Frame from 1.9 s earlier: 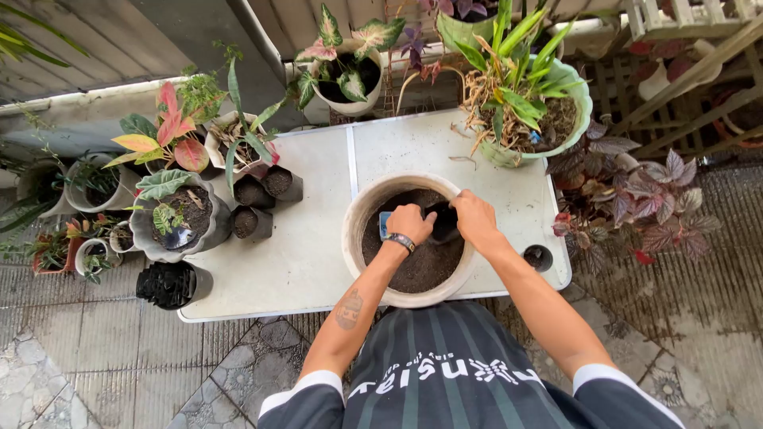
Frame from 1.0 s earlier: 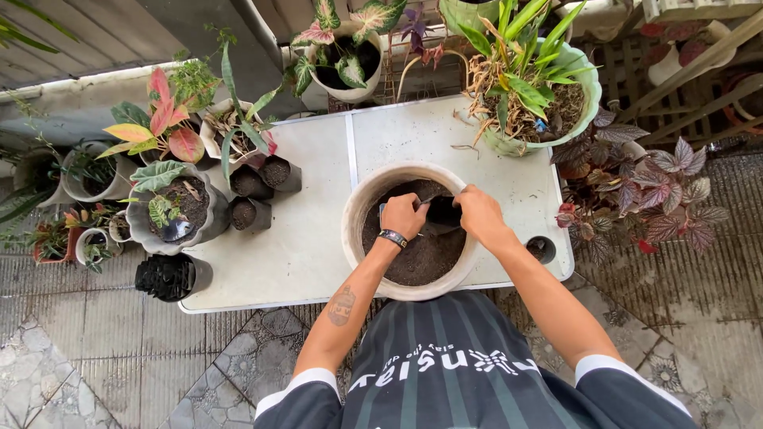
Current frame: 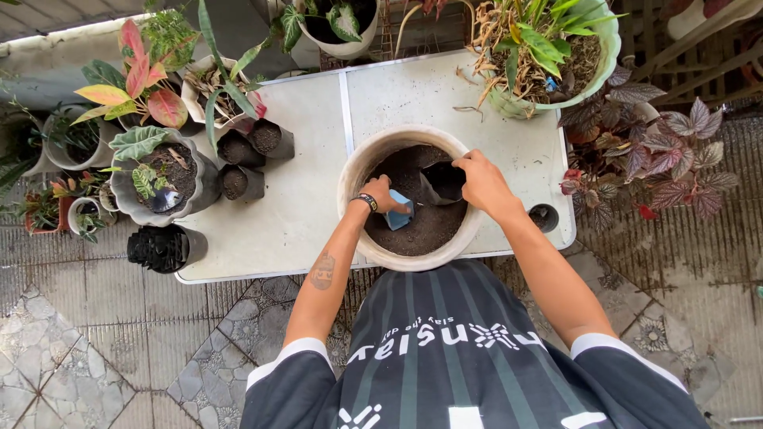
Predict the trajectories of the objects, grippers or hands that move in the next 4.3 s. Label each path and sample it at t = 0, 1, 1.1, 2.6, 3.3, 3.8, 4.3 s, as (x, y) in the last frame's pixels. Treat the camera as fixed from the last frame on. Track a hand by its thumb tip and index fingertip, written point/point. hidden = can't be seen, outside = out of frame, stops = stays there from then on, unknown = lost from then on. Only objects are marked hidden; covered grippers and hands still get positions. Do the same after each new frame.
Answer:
small light blue plastic cup: (399, 211) (395, 188) (393, 179) (444, 159) (392, 185) hidden hidden
left hand: (411, 209)/(388, 184) (397, 188)/(379, 174) (391, 179)/(380, 165) (430, 178)/(443, 137) (391, 175)/(372, 173) (419, 176)/(414, 180) (417, 185)/(408, 191)
right hand: (471, 186)/(456, 166) (468, 187)/(457, 168) (465, 186)/(456, 167) (459, 185)/(459, 165) (455, 179)/(473, 176) (467, 180)/(474, 183) (466, 171)/(471, 177)

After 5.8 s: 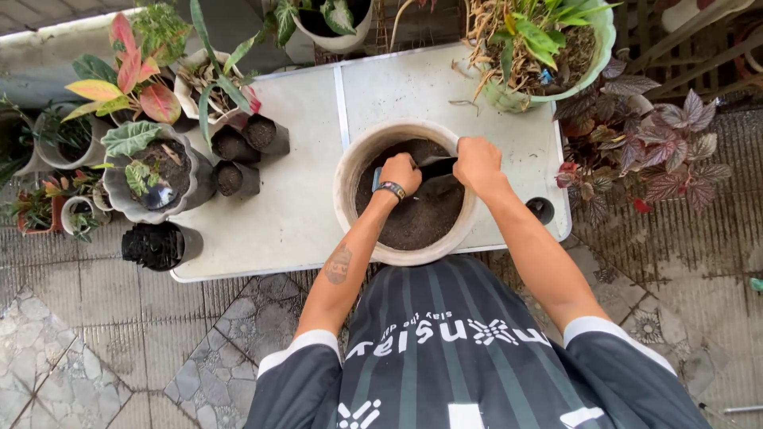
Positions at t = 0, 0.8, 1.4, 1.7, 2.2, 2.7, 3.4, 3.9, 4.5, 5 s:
left hand: (418, 169)/(412, 166) (423, 168)/(411, 165) (417, 173)/(410, 173) (417, 169)/(409, 167) (418, 169)/(414, 169) (419, 178)/(414, 177) stops
right hand: (466, 159)/(467, 161) (434, 152)/(460, 140) (457, 157)/(462, 135) (458, 158)/(459, 141) (448, 165)/(451, 144) (455, 164)/(459, 138) (459, 167)/(460, 146) (469, 166)/(468, 148) (449, 170)/(447, 173) (447, 173)/(446, 181)

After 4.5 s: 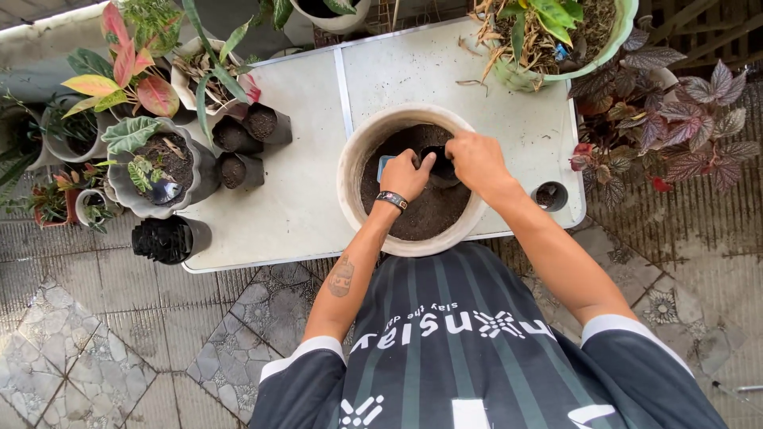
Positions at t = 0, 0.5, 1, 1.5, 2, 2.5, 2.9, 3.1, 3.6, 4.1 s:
left hand: (433, 156)/(418, 170) (429, 153)/(418, 170) (429, 150)/(428, 156) (450, 154)/(452, 154) (449, 151)/(450, 149) (454, 146)/(457, 147) (449, 141)/(453, 144) (441, 135)/(445, 145) (452, 141)/(440, 157) (452, 148)/(451, 148)
right hand: (457, 157)/(455, 160) (454, 159)/(454, 168) (453, 164)/(453, 164) (450, 162)/(450, 147) (454, 154)/(452, 148) (461, 145)/(458, 145) (462, 142)/(461, 142) (463, 146)/(462, 146) (456, 153)/(464, 160) (456, 155)/(460, 158)

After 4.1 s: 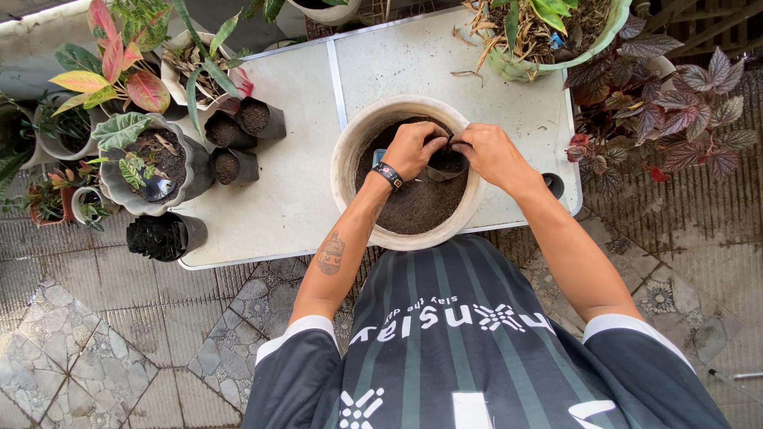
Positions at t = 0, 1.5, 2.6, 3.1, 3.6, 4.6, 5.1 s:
left hand: (446, 137)/(446, 137) (440, 150)/(444, 134) (424, 153)/(419, 139) (441, 142)/(442, 143) (445, 148)/(447, 148) (449, 141)/(450, 138) (446, 136)/(450, 140)
right hand: (451, 144)/(455, 147) (458, 153)/(454, 153) (449, 165)/(445, 169) (450, 151)/(443, 133) (449, 150)/(449, 136) (455, 140)/(452, 140) (453, 141)/(452, 131)

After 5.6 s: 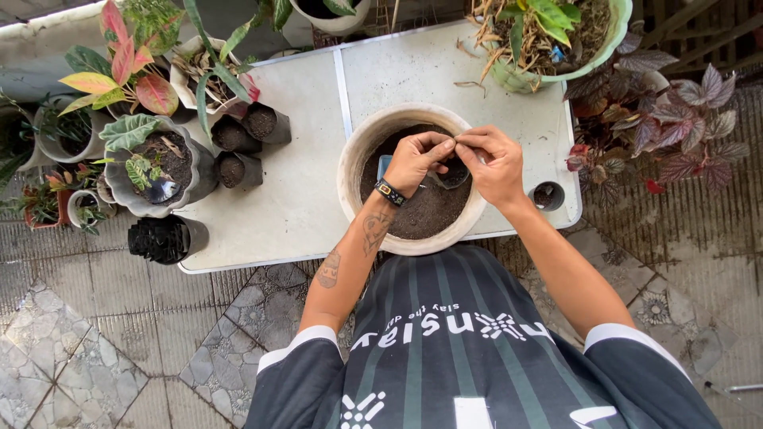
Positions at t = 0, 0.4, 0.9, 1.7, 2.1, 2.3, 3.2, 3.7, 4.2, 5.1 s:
left hand: (452, 142)/(454, 141) (457, 138)/(457, 136) (458, 138)/(458, 135) (446, 137)/(445, 144) (453, 141)/(445, 154) (453, 143)/(439, 159) (452, 140)/(438, 159) (442, 147)/(449, 148) (433, 149)/(445, 136) (430, 150)/(423, 118)
right hand: (458, 145)/(458, 139) (465, 143)/(462, 136) (465, 140)/(463, 137) (462, 151)/(460, 140) (460, 150)/(453, 142) (459, 150)/(454, 146) (457, 151)/(453, 139) (463, 148)/(460, 147) (454, 152)/(460, 149) (472, 161)/(481, 161)

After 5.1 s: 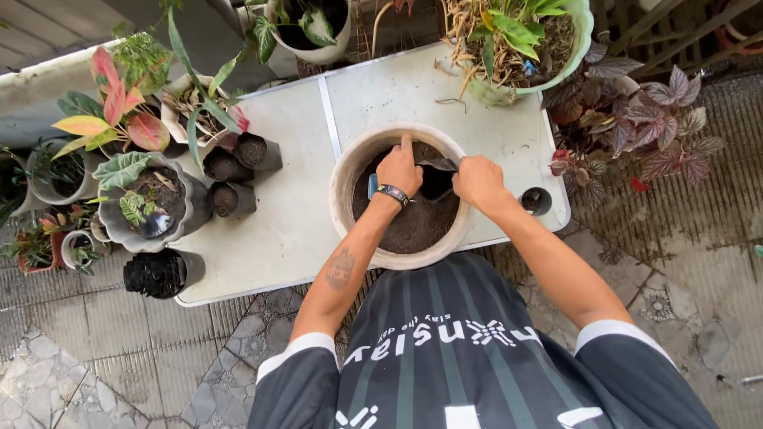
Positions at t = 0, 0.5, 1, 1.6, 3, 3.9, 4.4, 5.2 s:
small light blue plastic cup: (373, 185) (373, 185) (373, 185) (395, 213) (389, 195) (376, 181) (369, 168) (379, 179)
left hand: (416, 168)/(407, 139) (413, 170)/(405, 137) (430, 163)/(423, 144) (397, 213)/(387, 198) (394, 212)/(386, 174) (377, 191)/(363, 166) (373, 178)/(353, 149) (383, 184)/(359, 163)
right hand: (458, 176)/(467, 175) (459, 179)/(468, 180) (451, 165)/(452, 160) (440, 158)/(439, 154) (448, 161)/(441, 166) (451, 177)/(435, 167) (448, 179)/(425, 165) (423, 167)/(421, 165)

